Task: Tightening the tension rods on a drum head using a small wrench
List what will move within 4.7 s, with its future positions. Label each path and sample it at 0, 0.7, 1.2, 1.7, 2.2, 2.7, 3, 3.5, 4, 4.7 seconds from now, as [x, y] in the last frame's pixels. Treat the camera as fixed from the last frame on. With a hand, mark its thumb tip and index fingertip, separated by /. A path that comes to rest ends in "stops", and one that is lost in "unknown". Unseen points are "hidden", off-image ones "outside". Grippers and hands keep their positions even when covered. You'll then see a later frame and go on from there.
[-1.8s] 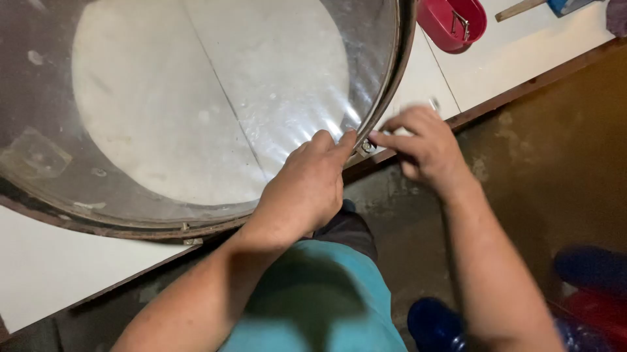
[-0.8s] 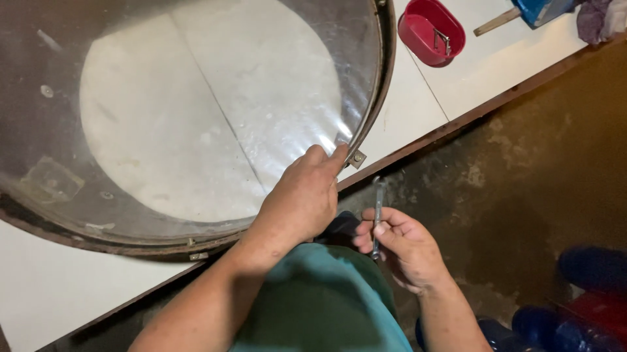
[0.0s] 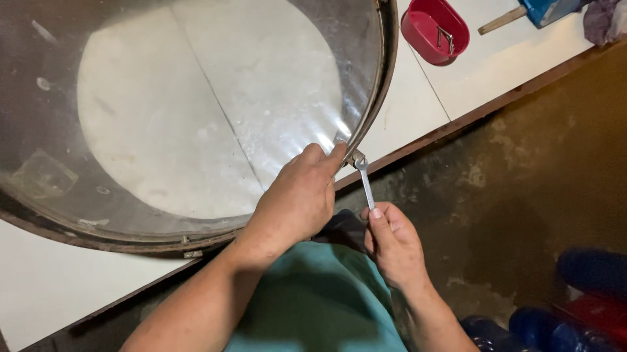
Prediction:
small silver wrench: [369, 196] [363, 191] [399, 142] [374, 191] [369, 196] [369, 189] [390, 140] [408, 121] [390, 98] [401, 90]
left hand: [327, 177]/[343, 150] [323, 184]/[344, 148] [323, 184]/[346, 145] [325, 178]/[342, 152] [325, 178]/[343, 152] [323, 181]/[345, 146] [326, 181]/[347, 144] [367, 235]/[375, 229] [364, 158]/[350, 160] [364, 163]/[361, 166]
right hand: [377, 211]/[362, 215] [364, 207]/[358, 209] [411, 133]/[415, 141] [386, 199]/[379, 211] [376, 209]/[366, 217] [374, 203]/[370, 209] [395, 135]/[397, 141] [419, 125]/[419, 135] [401, 95]/[399, 96] [389, 147]/[379, 139]

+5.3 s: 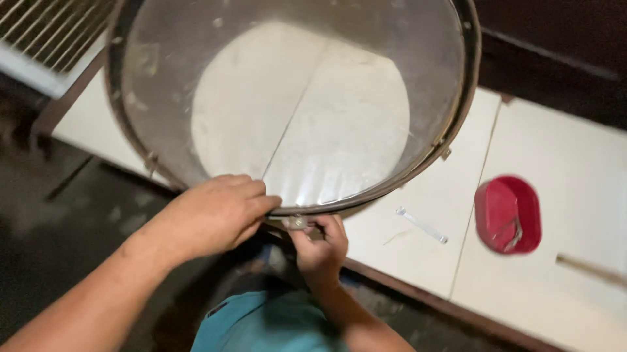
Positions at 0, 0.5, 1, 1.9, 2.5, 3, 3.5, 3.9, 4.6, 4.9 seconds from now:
small silver wrench: [422, 226] [422, 226] [422, 226] [422, 226] [425, 232] [360, 273] [285, 268] [282, 261] [320, 277] [290, 267]
left hand: [262, 220]/[263, 210] [255, 225]/[284, 206] [252, 232]/[282, 208] [250, 239]/[280, 209] [260, 229]/[289, 201] [265, 226]/[298, 203] [265, 222]/[295, 201] [263, 214]/[292, 197] [266, 216]/[296, 203] [259, 214]/[295, 201]
right hand: [289, 222]/[307, 223] [304, 224]/[307, 224] [302, 229]/[306, 226] [302, 228]/[307, 230] [423, 243]/[435, 229] [360, 303]/[355, 306] [278, 293]/[266, 291] [272, 283]/[263, 280] [326, 304]/[319, 314] [283, 292]/[271, 301]

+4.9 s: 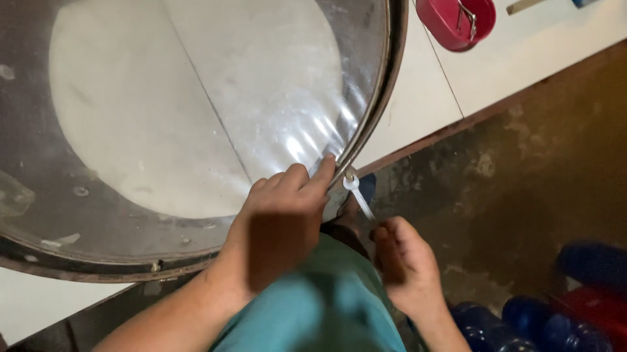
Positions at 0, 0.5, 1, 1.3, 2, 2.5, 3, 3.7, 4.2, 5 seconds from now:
small silver wrench: [366, 209] [388, 180] [396, 179] [368, 208] [378, 149] [385, 204] [361, 213] [362, 216] [357, 210] [396, 173]
left hand: [309, 199]/[329, 157] [317, 196]/[331, 155] [318, 200]/[328, 157] [310, 201]/[329, 159] [315, 197]/[330, 156] [316, 201]/[327, 159] [315, 195]/[329, 158] [314, 195]/[328, 159] [318, 197]/[329, 156] [311, 187]/[315, 170]
right hand: [378, 230]/[376, 245] [403, 183]/[406, 190] [414, 186]/[419, 198] [386, 222]/[378, 238] [388, 132]/[397, 141] [402, 217]/[400, 227] [376, 224]/[368, 242] [372, 233]/[364, 251] [363, 228]/[356, 241] [408, 192]/[408, 197]

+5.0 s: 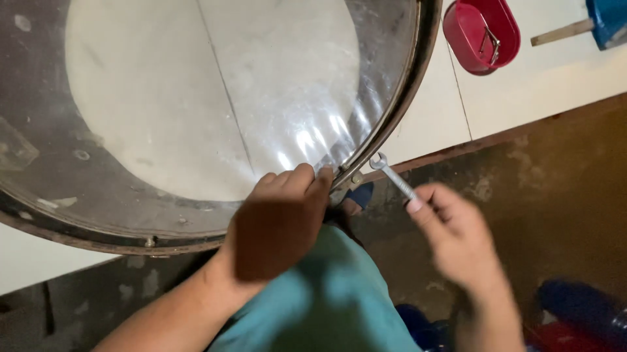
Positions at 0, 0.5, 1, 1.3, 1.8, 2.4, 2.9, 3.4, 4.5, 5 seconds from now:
small silver wrench: [402, 185] [373, 215] [374, 200] [373, 218] [364, 213] [422, 174] [375, 210] [367, 212] [365, 209] [352, 216]
left hand: [318, 187]/[324, 171] [291, 201]/[309, 187] [302, 210]/[316, 183] [295, 206]/[313, 192] [283, 214]/[310, 199] [298, 203]/[314, 189] [295, 206]/[312, 193] [289, 216]/[316, 194] [301, 214]/[315, 190] [297, 208]/[314, 198]
right hand: [411, 206]/[410, 210] [377, 235]/[373, 244] [370, 221]/[362, 219] [376, 236]/[371, 250] [365, 232]/[360, 241] [440, 180]/[439, 180] [382, 230]/[386, 210] [374, 231]/[374, 211] [373, 236]/[374, 209] [351, 227]/[350, 212]

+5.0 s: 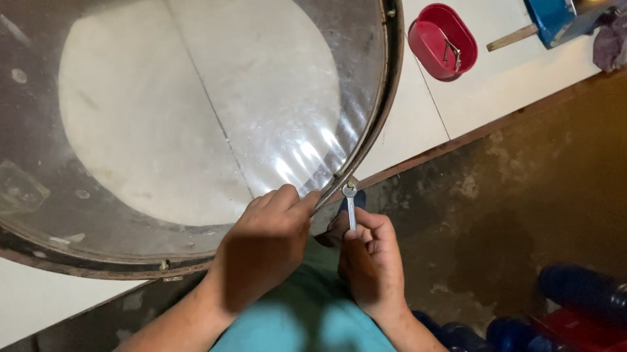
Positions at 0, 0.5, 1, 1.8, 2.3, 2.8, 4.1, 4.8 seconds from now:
small silver wrench: [353, 219] [376, 166] [371, 204] [355, 220] [371, 205] [407, 185] [377, 169] [357, 205]
right hand: [353, 230]/[350, 216] [390, 164]/[370, 156] [382, 216]/[375, 198] [359, 238]/[361, 206] [371, 215]/[366, 196] [409, 190]/[399, 171] [404, 168]/[372, 160] [369, 226]/[360, 198]

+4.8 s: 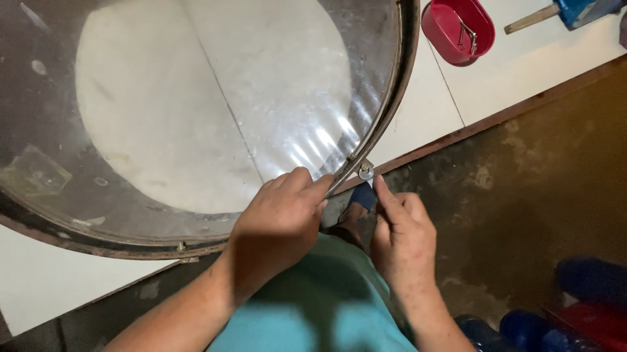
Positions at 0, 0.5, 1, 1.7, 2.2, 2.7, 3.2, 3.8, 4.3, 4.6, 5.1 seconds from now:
small silver wrench: [372, 189] [367, 197] [395, 148] [375, 189] [381, 155] [384, 182] [367, 190] [415, 149] [375, 185] [362, 184] [377, 161]
right hand: [385, 210]/[375, 181] [363, 210]/[372, 176] [412, 136]/[397, 141] [379, 197]/[378, 187] [405, 148]/[387, 141] [396, 187]/[389, 180] [367, 196]/[371, 192] [425, 152]/[418, 146] [378, 193]/[377, 184] [361, 192]/[367, 189] [383, 159]/[383, 160]

